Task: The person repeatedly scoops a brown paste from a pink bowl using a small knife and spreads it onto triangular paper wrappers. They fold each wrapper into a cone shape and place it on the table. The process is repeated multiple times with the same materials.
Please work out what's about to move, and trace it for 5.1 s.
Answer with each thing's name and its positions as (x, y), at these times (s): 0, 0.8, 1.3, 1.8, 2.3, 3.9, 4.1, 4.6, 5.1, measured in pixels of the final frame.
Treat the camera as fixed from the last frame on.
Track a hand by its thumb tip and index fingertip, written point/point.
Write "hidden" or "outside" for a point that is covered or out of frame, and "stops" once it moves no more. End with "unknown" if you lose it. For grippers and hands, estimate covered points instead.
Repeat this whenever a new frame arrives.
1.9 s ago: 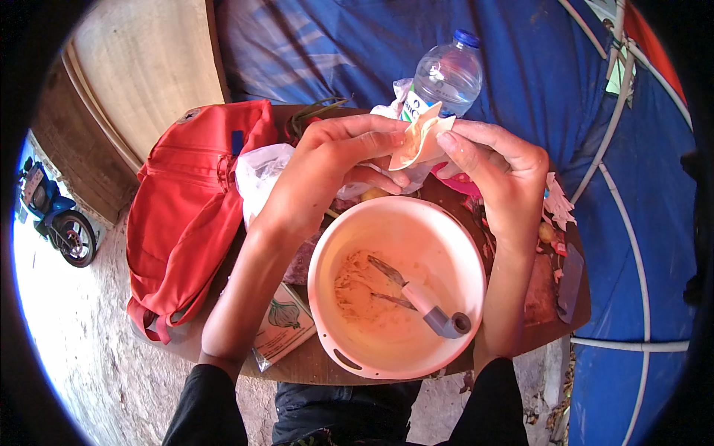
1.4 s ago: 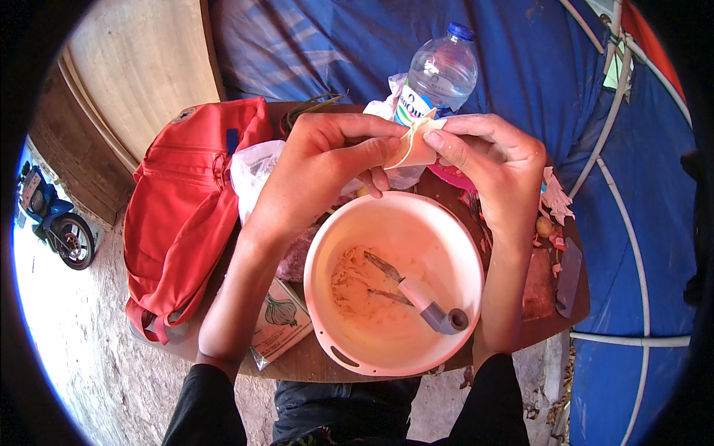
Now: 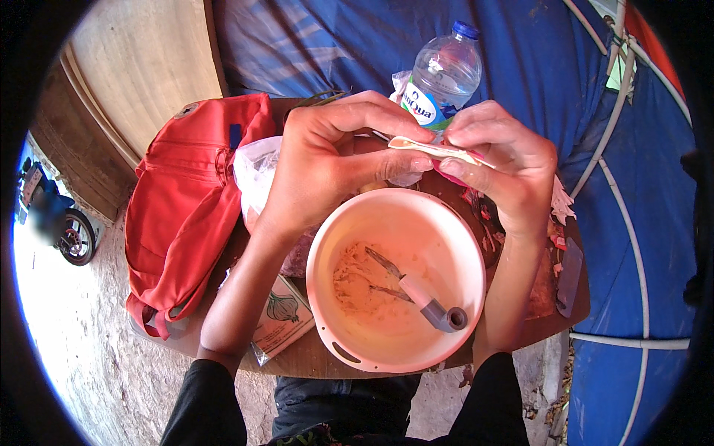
folded triangular wrapper: (435, 151) (596, 128) (626, 139) hidden hidden hidden hidden hidden hidden
triangular wrapper: hidden hidden hidden hidden hidden (521, 255) (521, 255) (541, 238) (434, 173)
left hand: (416, 168)/(424, 134) outside outside (542, 363)/(538, 362) (513, 359)/(489, 378) (282, 177)/(280, 210) (279, 173)/(272, 211) (369, 128)/(354, 150) (437, 175)/(428, 160)
right hand: (445, 167)/(454, 141) (599, 147)/(601, 132) (626, 161)/(625, 141) (623, 156)/(621, 141) (628, 167)/(626, 156) (514, 266)/(525, 274) (511, 262)/(523, 268) (533, 246)/(537, 251) (453, 185)/(448, 187)

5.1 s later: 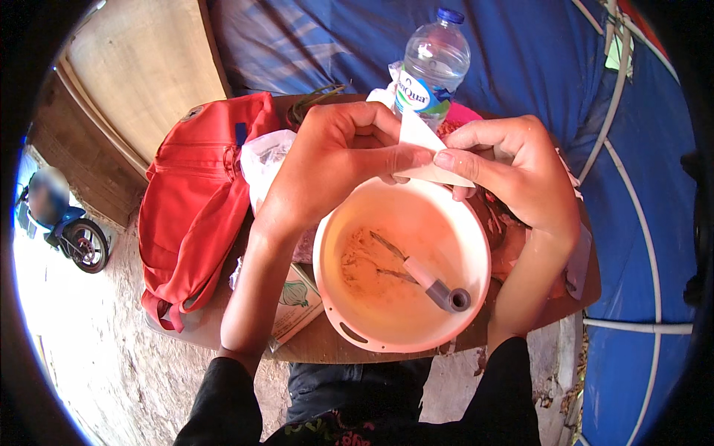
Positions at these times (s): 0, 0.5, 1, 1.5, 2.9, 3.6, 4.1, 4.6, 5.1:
triangular wrapper: (424, 151) (422, 156) (406, 152) (413, 173) (377, 114) (360, 95) (372, 104) stops
small knife with white and grey pipe handle: (412, 265) (412, 265) (410, 264) (415, 260) (479, 117) (434, 143) (461, 168) (435, 140) (440, 136)
left hand: (426, 152)/(419, 140) (406, 145)/(409, 149) (400, 145)/(401, 147) (415, 165)/(403, 175) (350, 94)/(354, 98) (328, 85)/(363, 85) (343, 94)/(372, 91) (348, 95)/(382, 95) (339, 94)/(373, 90)
right hand: (443, 160)/(439, 164) (436, 169)/(436, 172) (436, 288)/(444, 260) (427, 276)/(428, 260) (490, 157)/(460, 141) (435, 166)/(428, 125) (462, 189)/(454, 148) (436, 158)/(433, 120) (439, 156)/(438, 120)

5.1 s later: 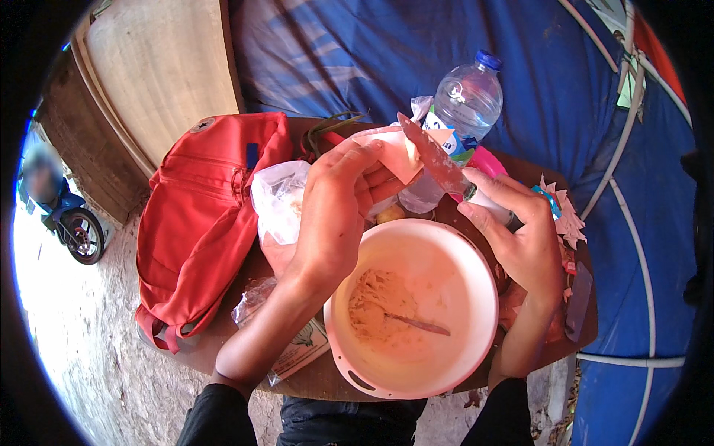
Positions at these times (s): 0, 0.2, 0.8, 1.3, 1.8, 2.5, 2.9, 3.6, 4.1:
triangular wrapper: (404, 153) (403, 151) (399, 145) (407, 157) (376, 147) (420, 196) (413, 186) (377, 155) (420, 187)
small knife with white and grey pipe handle: (469, 192) (474, 191) (458, 204) (451, 215) (462, 251) (480, 216) (486, 216) (496, 233) (432, 295)
left hand: (371, 138)/(405, 135) (371, 138)/(405, 133) (372, 138)/(405, 133) (373, 149)/(409, 153) (347, 134)/(370, 127) (406, 172)/(436, 175) (395, 166)/(424, 169) (356, 134)/(380, 130) (406, 166)/(419, 164)
right hand: (465, 212)/(467, 173) (471, 209)/(472, 172) (454, 221)/(453, 184) (454, 230)/(448, 196) (471, 267)/(462, 242) (482, 227)/(475, 212) (491, 222)/(481, 207) (500, 249)/(495, 238) (449, 304)/(439, 286)

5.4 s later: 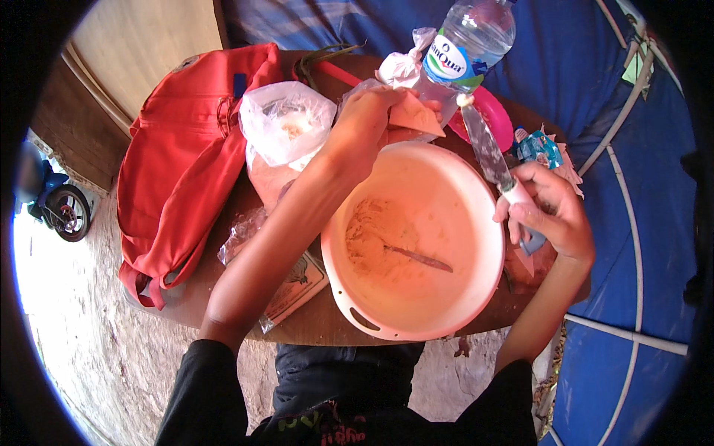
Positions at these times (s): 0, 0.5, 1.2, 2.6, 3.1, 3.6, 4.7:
triangular wrapper: (415, 115) (400, 92) (398, 89) (396, 107) (399, 97) (409, 110) (427, 120)
small knife with white and grey pipe handle: (508, 185) (497, 139) (488, 137) (414, 216) (441, 212) (507, 156) (511, 137)
left hand: (405, 87)/(421, 95) (385, 61)/(406, 68) (380, 66)/(397, 69) (384, 90)/(406, 97) (387, 75)/(405, 82) (403, 80)/(422, 95) (424, 86)/(431, 86)
right hand: (516, 205)/(503, 192) (505, 158)/(502, 145) (493, 158)/(499, 144) (431, 219)/(436, 215) (463, 215)/(454, 206) (523, 173)/(505, 156) (518, 160)/(525, 135)

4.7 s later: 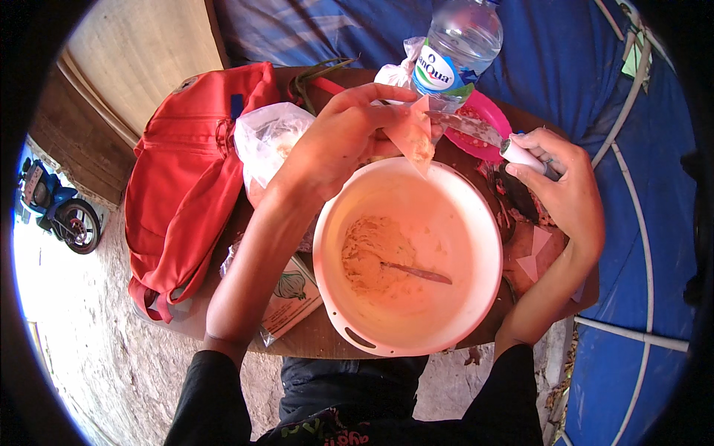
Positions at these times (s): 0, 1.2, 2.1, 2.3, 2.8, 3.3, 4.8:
triangular wrapper: (415, 136) (424, 131) (416, 137) (415, 143) (412, 157) (411, 158) (392, 90)
small knife with white and grey pipe handle: (504, 146) (492, 133) (496, 119) (492, 119) (489, 123) (495, 118) (457, 145)
left hand: (408, 102)/(418, 100) (409, 114)/(425, 104) (396, 128)/(414, 115) (400, 133)/(419, 118) (401, 146)/(417, 128) (399, 146)/(425, 135) (392, 103)/(396, 90)
right hand: (513, 169)/(519, 143) (504, 152)/(509, 130) (503, 132)/(509, 112) (499, 135)/(506, 113) (495, 137)/(501, 116) (501, 132)/(510, 114) (475, 148)/(457, 129)

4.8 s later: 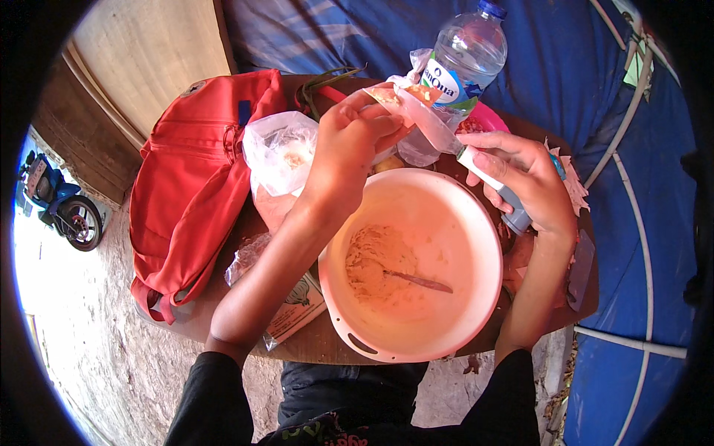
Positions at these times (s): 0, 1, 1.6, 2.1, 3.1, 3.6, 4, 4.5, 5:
triangular wrapper: (399, 99) (414, 119) (412, 122) (409, 114) (388, 83) (381, 73) (422, 99) (452, 140) (437, 151)
small knife with white and grey pipe handle: (462, 154) (421, 251) (409, 257) (448, 227) (474, 150) (494, 166) (502, 219) hidden hidden
left hand: (399, 112)/(403, 99) (401, 122)/(412, 122) (401, 125)/(410, 124) (393, 114)/(409, 110) (381, 97)/(391, 99) (371, 87)/(383, 84) (404, 101)/(421, 89) (423, 127)/(441, 116) (427, 142)/(447, 135)
right hand: (479, 158)/(462, 138) (452, 256)/(440, 242) (433, 260)/(428, 249) (472, 232)/(457, 219) (479, 173)/(487, 155) (507, 185)/(508, 168) (504, 222)/(510, 226) (503, 175)/(517, 144) (483, 161)/(488, 141)

